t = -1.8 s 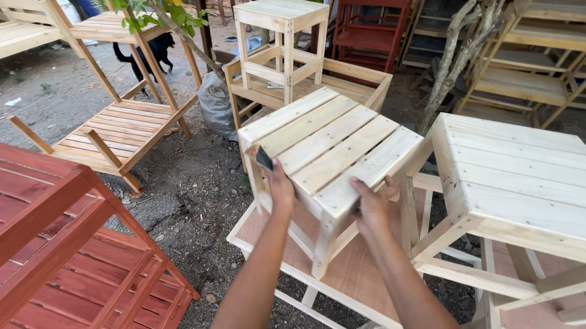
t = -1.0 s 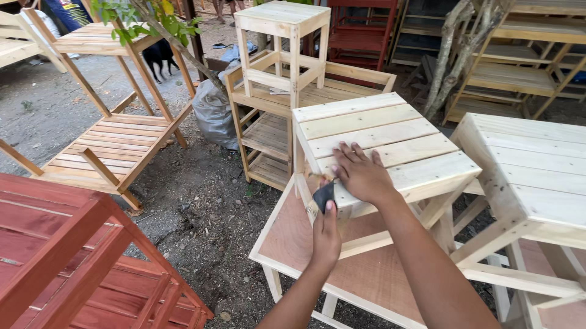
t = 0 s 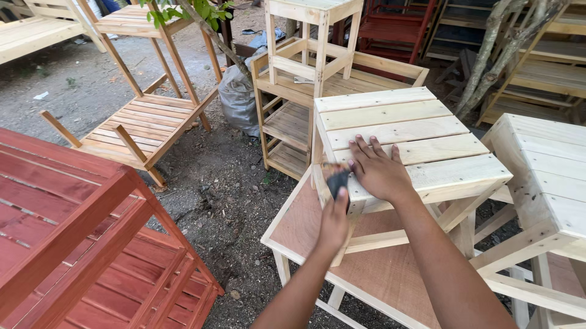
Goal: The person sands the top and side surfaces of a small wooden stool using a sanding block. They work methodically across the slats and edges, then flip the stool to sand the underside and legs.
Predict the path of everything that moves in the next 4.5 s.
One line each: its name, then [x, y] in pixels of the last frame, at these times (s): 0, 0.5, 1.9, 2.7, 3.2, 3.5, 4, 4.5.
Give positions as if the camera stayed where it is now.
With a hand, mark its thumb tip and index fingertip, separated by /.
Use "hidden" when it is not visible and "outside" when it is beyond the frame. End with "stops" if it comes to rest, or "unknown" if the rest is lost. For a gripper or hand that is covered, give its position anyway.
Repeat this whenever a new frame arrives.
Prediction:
dark folded sandpaper: [336, 181] [330, 174] [326, 194] [349, 201] [356, 216] [356, 200] [356, 212] [356, 200]
left hand: [343, 192]/[351, 202] [338, 188]/[350, 197] [334, 201]/[340, 208] [355, 216]/[354, 205] [363, 211]/[361, 192] [360, 212]/[358, 199] [368, 208]/[361, 181] [366, 213]/[370, 194]
right hand: [353, 162]/[351, 142] [348, 159]/[348, 140] [341, 158]/[341, 139] [360, 166]/[359, 146] [366, 168]/[366, 148] stops

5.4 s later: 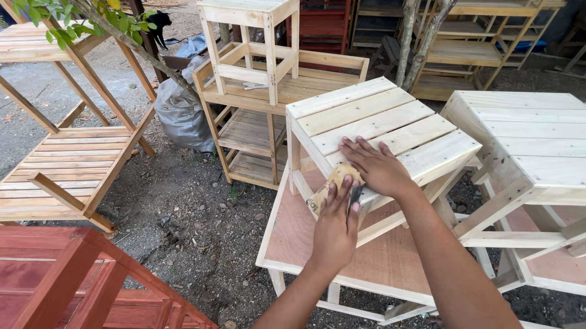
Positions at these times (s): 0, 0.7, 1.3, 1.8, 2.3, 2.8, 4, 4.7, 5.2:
dark folded sandpaper: [344, 185] [299, 199] [339, 186] [319, 159] [317, 158] [331, 182] [336, 186] [314, 149] [315, 158]
left hand: [354, 210]/[354, 189] [300, 192]/[304, 187] [339, 183]/[336, 170] [331, 173]/[337, 165] [331, 171]/[325, 155] [336, 182]/[328, 167] [340, 183]/[335, 164] [322, 156]/[324, 153] [326, 167]/[327, 160]
right hand: [351, 164]/[338, 145] [346, 165]/[338, 147] [350, 167]/[341, 147] [349, 167]/[340, 147] [349, 168]/[339, 148] [347, 167]/[339, 148] [348, 168]/[340, 147] [351, 168]/[342, 148] [337, 155]/[328, 136]

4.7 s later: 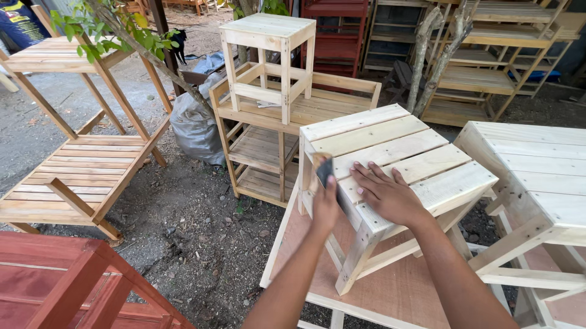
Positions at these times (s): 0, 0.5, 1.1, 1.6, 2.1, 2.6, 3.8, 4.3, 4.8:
dark folded sandpaper: [324, 170] [325, 180] [334, 189] [331, 184] [316, 158] [304, 149] [318, 160] [309, 147] [315, 152]
left hand: [332, 178]/[334, 174] [336, 189]/[336, 182] [337, 188]/[332, 175] [336, 188]/[334, 178] [324, 166]/[325, 165] [310, 155]/[319, 162] [322, 155]/[318, 146] [317, 159]/[318, 156] [320, 158]/[311, 155]
right hand: [362, 192]/[353, 171] [347, 177]/[339, 158] [346, 180]/[338, 161] [351, 179]/[342, 162] [351, 182]/[342, 163] [345, 182]/[337, 163] [338, 170]/[334, 153] [339, 171]/[335, 155] [342, 173]/[336, 156]

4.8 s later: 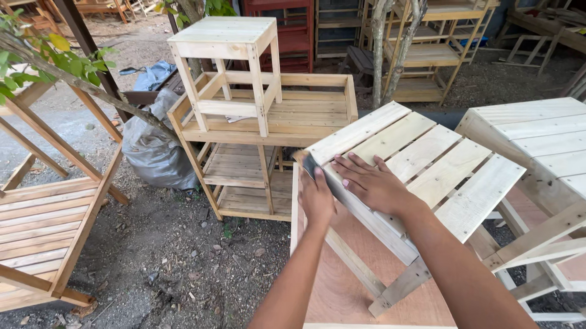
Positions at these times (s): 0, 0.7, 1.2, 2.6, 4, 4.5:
dark folded sandpaper: [308, 164] [303, 158] [312, 170] stops
left hand: [316, 170]/[303, 166] [314, 169]/[303, 161] [318, 169]/[306, 158] [323, 176]/[313, 168] [327, 182]/[320, 180] [326, 184]/[315, 174]

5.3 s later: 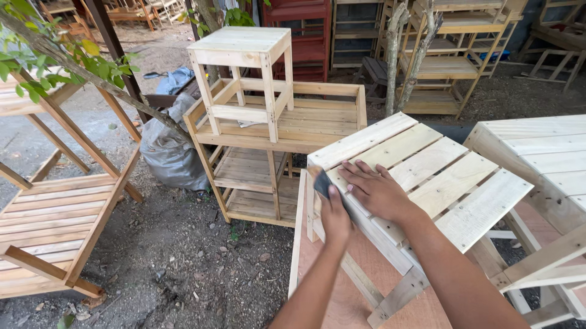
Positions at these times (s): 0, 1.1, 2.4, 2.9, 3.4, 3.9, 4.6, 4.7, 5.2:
dark folded sandpaper: [321, 183] [365, 232] [344, 221] [341, 217] [321, 198] [331, 205] [319, 195] [301, 169] [300, 176]
left hand: [336, 193]/[341, 191] [373, 245]/[359, 223] [346, 216]/[333, 200] [343, 214]/[330, 197] [336, 212]/[329, 205] [340, 212]/[331, 201] [327, 195]/[338, 192] [305, 166]/[318, 165] [301, 170]/[315, 164]
right hand: [350, 189]/[340, 172] [351, 191]/[340, 174] [336, 185]/[326, 169] [335, 183]/[325, 167] [334, 185]/[325, 169] [335, 186]/[325, 171] [341, 192]/[330, 174] stops

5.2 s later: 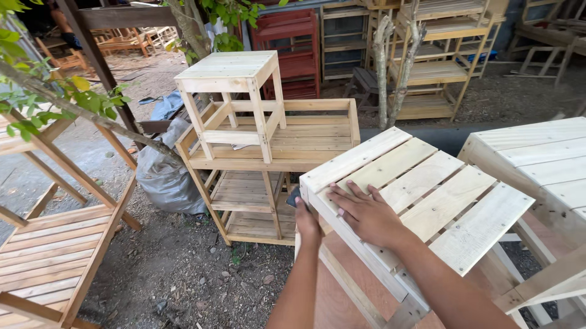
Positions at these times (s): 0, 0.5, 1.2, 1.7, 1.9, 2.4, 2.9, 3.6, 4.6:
small pale slatted wooden stool: [408, 207] [410, 209] [416, 224] [420, 235] stops
dark folded sandpaper: [296, 196] [300, 215] [302, 227] [305, 213] [306, 250] [307, 236] [309, 220] [308, 239] [311, 210]
left hand: [296, 191]/[310, 184] [300, 200]/[313, 194] [302, 220]/[319, 218] [307, 225]/[314, 214] [309, 240]/[320, 234] [309, 236]/[324, 234] [306, 230]/[324, 233] [308, 231]/[322, 236] [302, 226]/[320, 229]
right hand: [341, 214]/[330, 194] [344, 215]/[334, 196] [366, 279]/[340, 223] [337, 266]/[347, 222] [343, 260]/[344, 224] [352, 248]/[347, 220] [354, 250]/[347, 223] [343, 248]/[345, 225] [342, 245]/[346, 222]

